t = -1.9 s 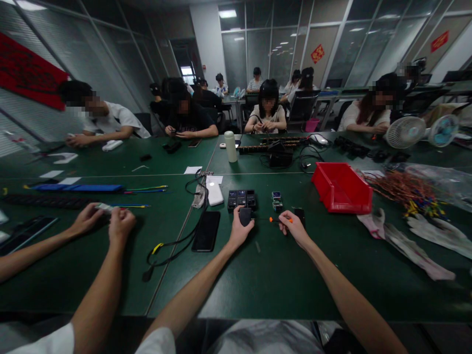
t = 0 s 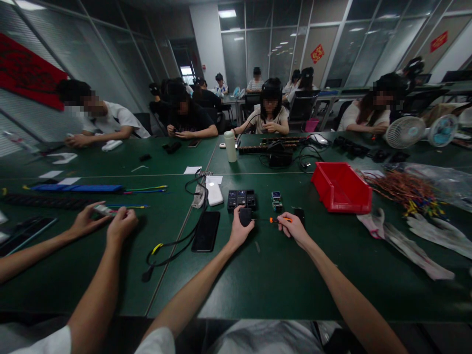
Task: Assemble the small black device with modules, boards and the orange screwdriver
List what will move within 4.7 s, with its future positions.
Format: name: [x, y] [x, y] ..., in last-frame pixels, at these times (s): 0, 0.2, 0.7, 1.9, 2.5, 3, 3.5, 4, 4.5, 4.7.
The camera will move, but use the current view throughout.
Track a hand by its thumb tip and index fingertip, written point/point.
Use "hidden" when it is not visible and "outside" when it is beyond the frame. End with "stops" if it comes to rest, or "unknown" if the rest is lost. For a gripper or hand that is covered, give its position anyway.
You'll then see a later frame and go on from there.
small black device: [246, 216] [245, 216] [246, 217] [252, 224] [257, 226] [258, 226] [257, 228] [255, 227] [254, 222] [257, 223]
orange screwdriver: [275, 220] [275, 219] [276, 218] [273, 227] [270, 228] [271, 230] [271, 233] [267, 230] [270, 230] [276, 231]
left hand: [253, 221]/[245, 207] [253, 221]/[245, 207] [253, 220]/[245, 207] [257, 225]/[255, 213] [264, 234]/[260, 216] [265, 235]/[260, 219] [265, 237]/[259, 220] [262, 233]/[253, 216] [254, 225]/[250, 214] [257, 228]/[253, 216]
right hand: [280, 218]/[280, 222] [279, 219]/[279, 219] [281, 217]/[281, 219] [271, 226]/[268, 219] [266, 228]/[264, 218] [265, 230]/[264, 220] [266, 233]/[263, 219] [264, 237]/[262, 219] [265, 232]/[268, 215] [269, 229]/[274, 213]

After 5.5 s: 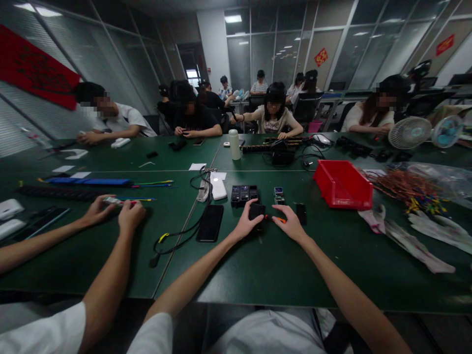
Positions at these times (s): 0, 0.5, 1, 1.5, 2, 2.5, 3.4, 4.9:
small black device: [257, 214] [247, 209] [247, 211] [248, 212] [248, 213] [249, 219] stops
orange screwdriver: [274, 218] [277, 212] [277, 208] [278, 209] [279, 210] [278, 216] [277, 211] [275, 211]
left hand: [263, 217]/[258, 200] [253, 209]/[247, 201] [254, 210]/[248, 201] [254, 211]/[248, 200] [254, 212]/[249, 202] [254, 216]/[255, 208] stops
right hand: [276, 218]/[273, 207] [280, 211]/[279, 210] [283, 207]/[281, 206] [284, 208]/[282, 206] [285, 209]/[283, 206] [279, 218]/[278, 217] [283, 209]/[283, 205] [281, 212]/[281, 209]

